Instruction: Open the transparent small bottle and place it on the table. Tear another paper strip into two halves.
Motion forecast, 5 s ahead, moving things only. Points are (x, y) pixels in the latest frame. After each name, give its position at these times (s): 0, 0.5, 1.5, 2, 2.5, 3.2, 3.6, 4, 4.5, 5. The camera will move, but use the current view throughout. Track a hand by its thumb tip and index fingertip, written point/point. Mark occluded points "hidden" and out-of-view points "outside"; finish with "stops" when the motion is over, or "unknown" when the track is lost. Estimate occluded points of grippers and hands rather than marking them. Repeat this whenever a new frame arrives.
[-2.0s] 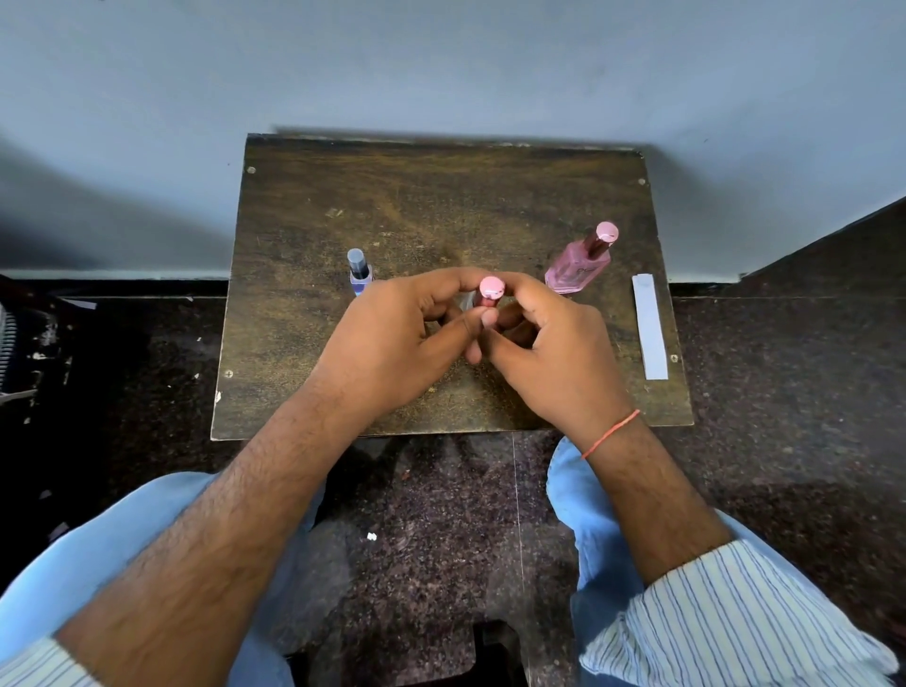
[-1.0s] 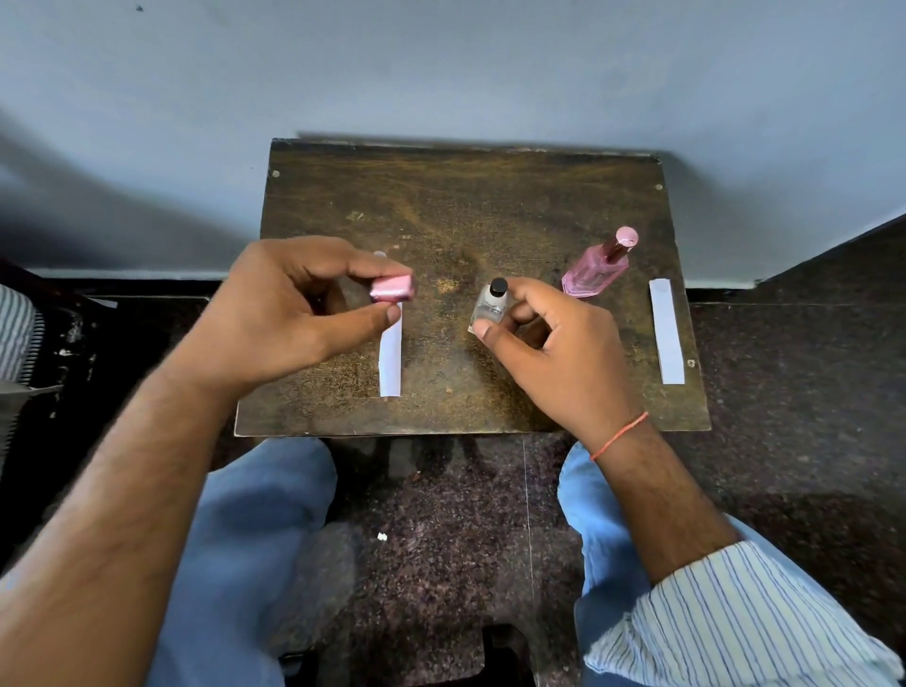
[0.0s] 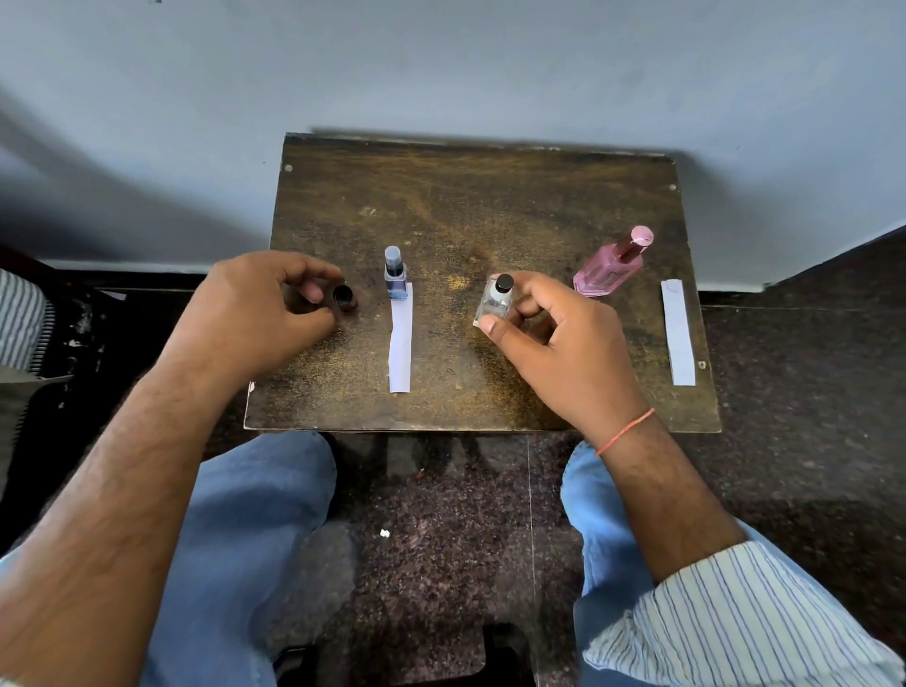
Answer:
layered white paper strip: (678, 331) (678, 331) (602, 329) (519, 388) (517, 388) (513, 374) (510, 364) (514, 369) (516, 364) (525, 344)
left hand: (332, 312)/(348, 279) (328, 202)/(306, 278) (511, 390)/(485, 415) (487, 345)/(491, 342) (478, 332)/(487, 335) (489, 377)/(508, 343) (490, 367)/(509, 336) (493, 371)/(507, 341) (494, 368)/(507, 340) (489, 350)/(504, 341)
right hand: (489, 318)/(499, 283) (553, 341)/(578, 334) (596, 351)/(599, 361) (510, 408)/(529, 417) (528, 364)/(499, 373) (522, 365)/(513, 348) (515, 378)/(507, 344) (514, 389)/(507, 346) (520, 382)/(514, 344) (532, 356)/(522, 336)

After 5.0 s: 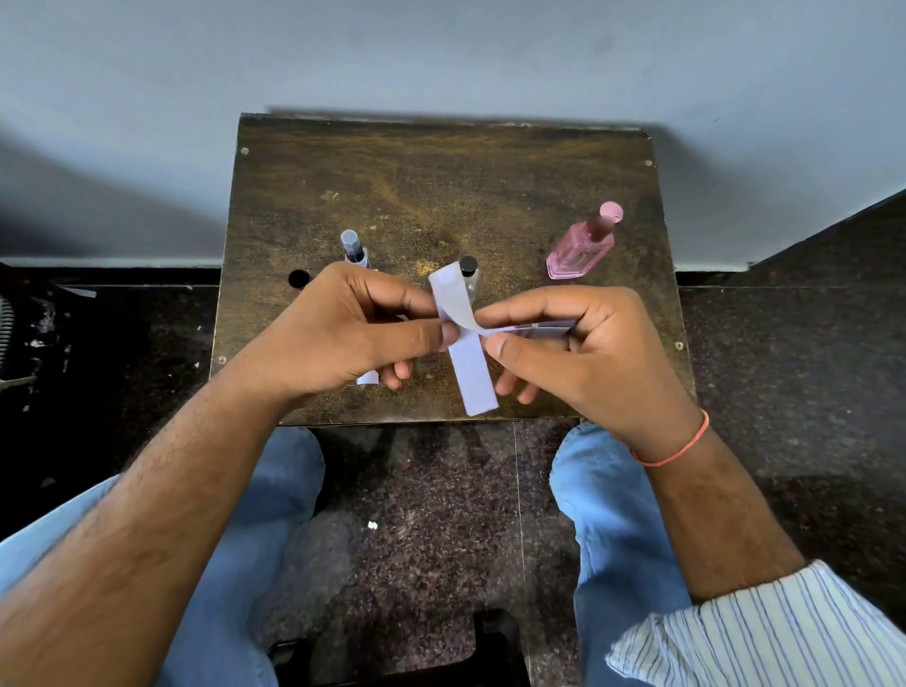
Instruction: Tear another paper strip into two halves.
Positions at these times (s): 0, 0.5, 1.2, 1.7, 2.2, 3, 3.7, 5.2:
layered white paper strip: (488, 330) (487, 327) (476, 342) (476, 376) (478, 391) (473, 388) (486, 386) (657, 323)
single white paper strip: (467, 357) (470, 363) (453, 362) (443, 364) (438, 357) (430, 346) (438, 333) (430, 339)
left hand: (450, 338)/(467, 327) (453, 343)/(450, 346) (436, 341)/(450, 333) (443, 338)/(450, 333) (450, 328)/(465, 310) (438, 317)/(450, 307) (441, 304)/(451, 296) (428, 305)/(427, 314)
right hand: (498, 343)/(487, 322) (482, 340)/(476, 320) (518, 273)/(477, 327) (481, 348)/(478, 313) (476, 344)/(486, 321) (468, 340)/(528, 319) (483, 337)/(550, 317) (656, 287)/(664, 274)

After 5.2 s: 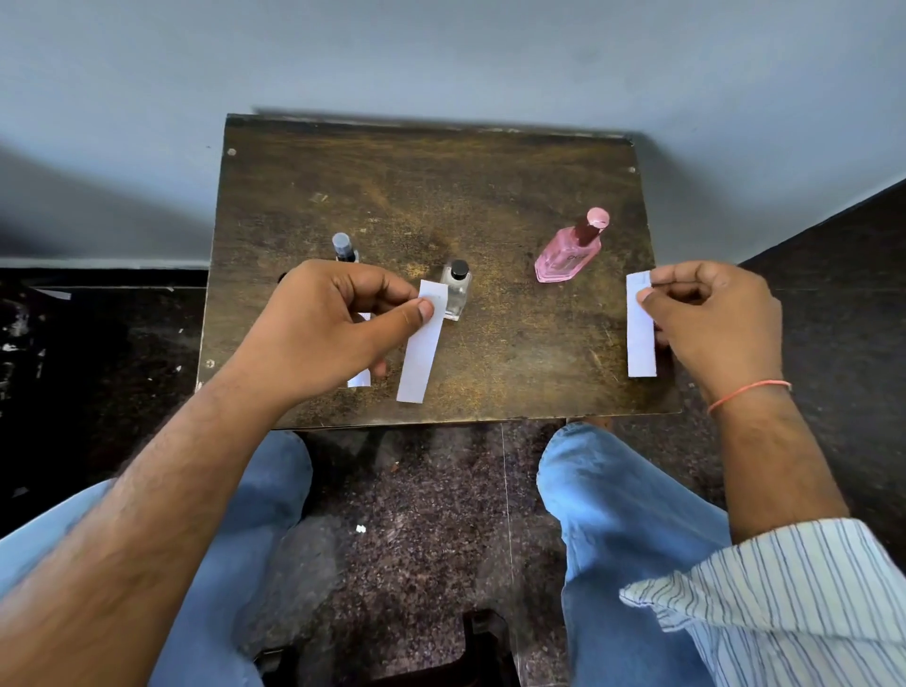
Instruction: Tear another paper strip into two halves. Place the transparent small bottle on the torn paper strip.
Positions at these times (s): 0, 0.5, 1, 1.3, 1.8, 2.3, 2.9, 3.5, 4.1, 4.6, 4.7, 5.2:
small clear glass spray bottle: (454, 290) (454, 290) (454, 290) (457, 291) (469, 317) (492, 310) (515, 306) (517, 303) (509, 309) (498, 299) (499, 301) (520, 330)
single white paper strip: (422, 341) (404, 352) (417, 347) (423, 345) (426, 349) (427, 349) (443, 343) (445, 293) (441, 328) (445, 343) stops
left hand: (420, 308)/(418, 316) (407, 310)/(403, 327) (407, 312)/(408, 329) (416, 317)/(418, 320) (428, 286)/(439, 279) (432, 315)/(429, 278) (441, 325)/(420, 336) (438, 277)/(453, 276) (443, 318)/(441, 321) (455, 335)/(460, 308) (454, 331)/(459, 299) (453, 339)/(460, 303)
right hand: (641, 290)/(648, 277) (637, 278)/(651, 265) (456, 314)/(469, 250) (457, 306)/(462, 265) (470, 324)/(467, 289) (489, 305)/(466, 281) (513, 285)/(476, 273) (475, 322)/(493, 268) (484, 280)/(468, 255) (485, 286)/(471, 246) (476, 295)/(475, 254) (516, 250)/(486, 312)

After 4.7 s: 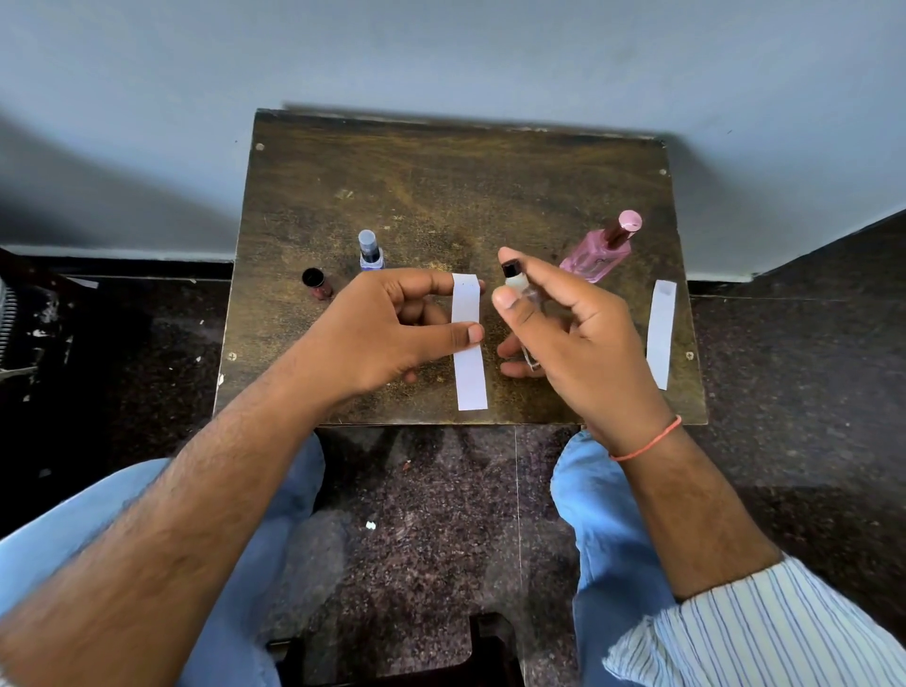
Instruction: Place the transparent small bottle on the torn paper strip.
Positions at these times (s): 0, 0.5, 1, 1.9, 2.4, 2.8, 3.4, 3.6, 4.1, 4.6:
small clear glass spray bottle: (525, 303) (547, 334) hidden hidden hidden (555, 313) (552, 311) (546, 303) (533, 285) (525, 284)
left hand: (477, 333)/(483, 300) (476, 340)/(484, 304) (482, 350)/(493, 308) (484, 345)/(494, 299) (481, 346)/(490, 300) (481, 338)/(492, 297) (481, 348)/(490, 295) (461, 350)/(452, 363) (297, 244)/(271, 288) (336, 300)/(337, 267)
right hand: (501, 297)/(501, 255) (545, 252)/(511, 314) (517, 275)/(522, 305) (517, 281)/(513, 306) (516, 285)/(504, 303) (494, 293)/(512, 305) (495, 319)/(509, 305) (489, 316)/(506, 302) (482, 293)/(501, 282) (483, 288)/(506, 269)

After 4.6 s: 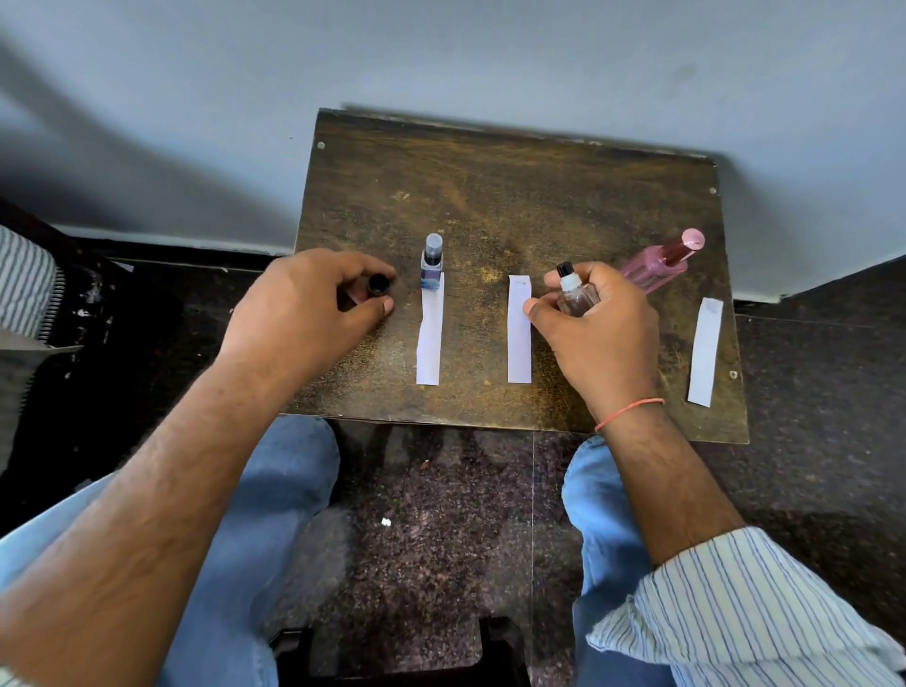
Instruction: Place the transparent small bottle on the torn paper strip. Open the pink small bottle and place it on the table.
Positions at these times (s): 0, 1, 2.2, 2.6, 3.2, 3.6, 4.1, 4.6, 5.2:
small clear glass spray bottle: (576, 295) (569, 311) (563, 320) (543, 290) (532, 268) stops
metallic pink bottle cap: (378, 286) (539, 239) (577, 262) (552, 241) stops
left hand: (393, 299)/(394, 267) (539, 261)/(531, 230) (552, 280)/(567, 238) (503, 303)/(514, 298) (507, 360)/(505, 378) (501, 358)/(504, 373) (503, 352)/(507, 366) (550, 334)/(563, 346) (560, 338)/(578, 350)
right hand: (535, 296)/(557, 279) (562, 308)/(550, 282) (557, 318)/(556, 286) (543, 290)/(552, 253) (540, 281)/(546, 245) (538, 278)/(543, 239) (544, 297)/(557, 246) (589, 322)/(592, 310) (701, 344)/(746, 327)

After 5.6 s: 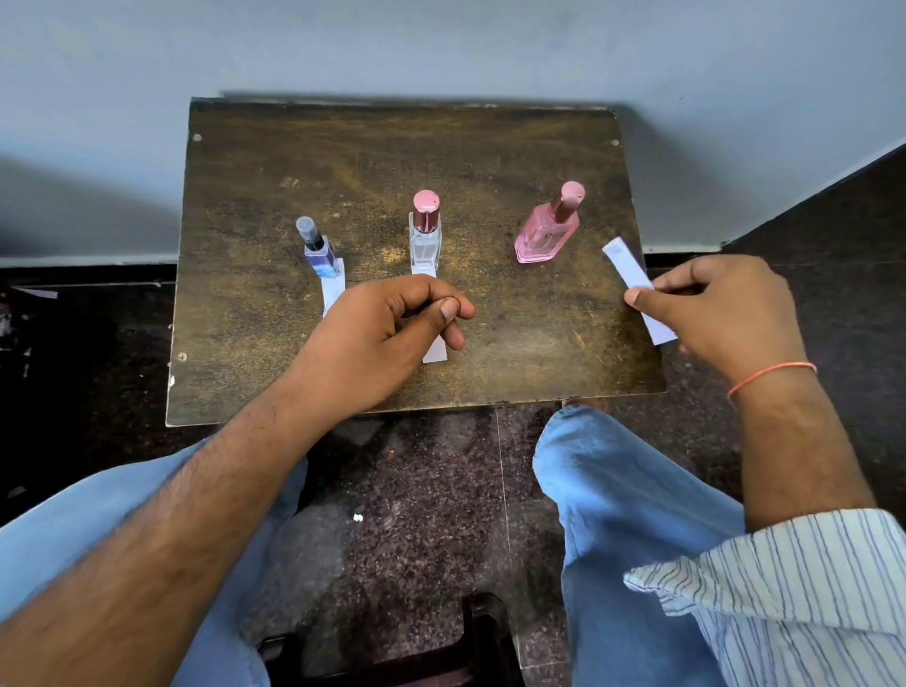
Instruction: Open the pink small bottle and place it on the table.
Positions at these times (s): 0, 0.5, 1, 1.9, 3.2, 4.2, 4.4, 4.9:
layered white paper strip: (638, 290) (519, 325) (469, 323) (467, 301) (463, 296) (432, 348) (464, 348) (452, 354)
left hand: (442, 304)/(463, 315) (454, 325)/(465, 327) (448, 318)/(453, 336) (450, 304)/(468, 311) (440, 305)/(440, 316) (440, 304)/(450, 294) (438, 311)/(454, 293) (430, 292)/(441, 272)
right hand: (624, 288)/(646, 290) (520, 333)/(530, 339) (478, 322)/(481, 312) (480, 297)/(479, 291) (469, 314)/(476, 319) (460, 318)/(458, 335) (465, 300)/(461, 317) (456, 311)/(460, 319)

